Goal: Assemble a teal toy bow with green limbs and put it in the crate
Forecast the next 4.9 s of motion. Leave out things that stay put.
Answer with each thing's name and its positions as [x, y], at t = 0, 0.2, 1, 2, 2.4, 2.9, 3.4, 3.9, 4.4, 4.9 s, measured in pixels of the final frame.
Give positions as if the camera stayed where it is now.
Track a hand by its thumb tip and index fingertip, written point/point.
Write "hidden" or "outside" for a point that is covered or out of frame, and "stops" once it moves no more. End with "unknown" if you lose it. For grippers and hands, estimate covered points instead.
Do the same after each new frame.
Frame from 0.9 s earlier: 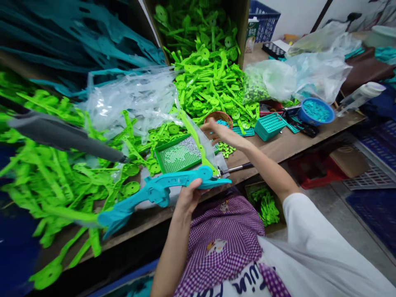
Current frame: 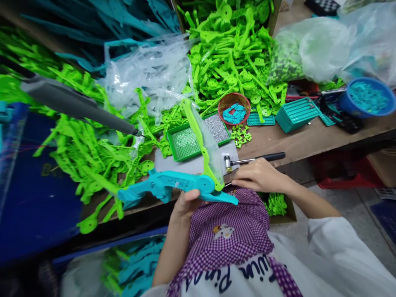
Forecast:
teal toy bow with green limbs: [162, 184] [165, 182] [166, 179] [167, 184] [168, 180] [177, 181] [178, 182] [181, 185] [192, 175] [187, 178]
small thin screwdriver: [231, 182] [231, 182] [229, 185] [227, 186] [244, 167] [262, 146] [262, 146] hidden hidden hidden
left hand: [200, 191]/[204, 185] [202, 188]/[205, 182] [201, 184]/[199, 182] [195, 194]/[198, 188] [203, 185]/[203, 183] [220, 180]/[216, 176] [222, 177]/[218, 174] [226, 176]/[221, 162] [186, 192]/[173, 176] [209, 172]/[211, 165]
right hand: [232, 183]/[235, 186] [231, 186]/[237, 189] [229, 188]/[235, 189] [223, 189]/[229, 196] [252, 154]/[251, 162] [225, 125]/[221, 128] [256, 132]/[246, 137] [272, 130]/[257, 138] [292, 134]/[271, 138] [265, 153]/[267, 144]

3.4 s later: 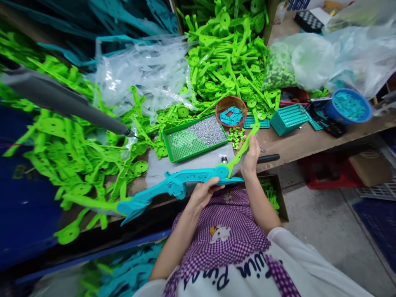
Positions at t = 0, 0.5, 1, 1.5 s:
teal toy bow with green limbs: [175, 183] [178, 186] [190, 176] [184, 179]
left hand: [220, 178]/[215, 175] [224, 177]/[219, 163] [184, 194]/[170, 177] [207, 172]/[209, 166]
right hand: [253, 134]/[244, 139] [269, 133]/[254, 140] [286, 137]/[267, 140] [262, 155]/[264, 146]

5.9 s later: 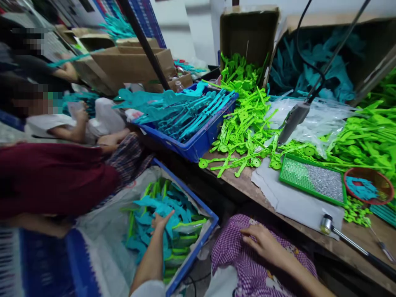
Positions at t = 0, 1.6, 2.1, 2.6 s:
teal toy bow with green limbs: [160, 214] [201, 196] stops
teal bow body: [162, 101] [168, 105] [172, 108] [223, 132]
left hand: [177, 206]/[167, 202] [178, 115]/[173, 111] [179, 139]/[176, 136] [225, 172]/[223, 170]
right hand: [243, 239]/[238, 235] [261, 220]/[254, 218] [264, 208]/[256, 205] unknown

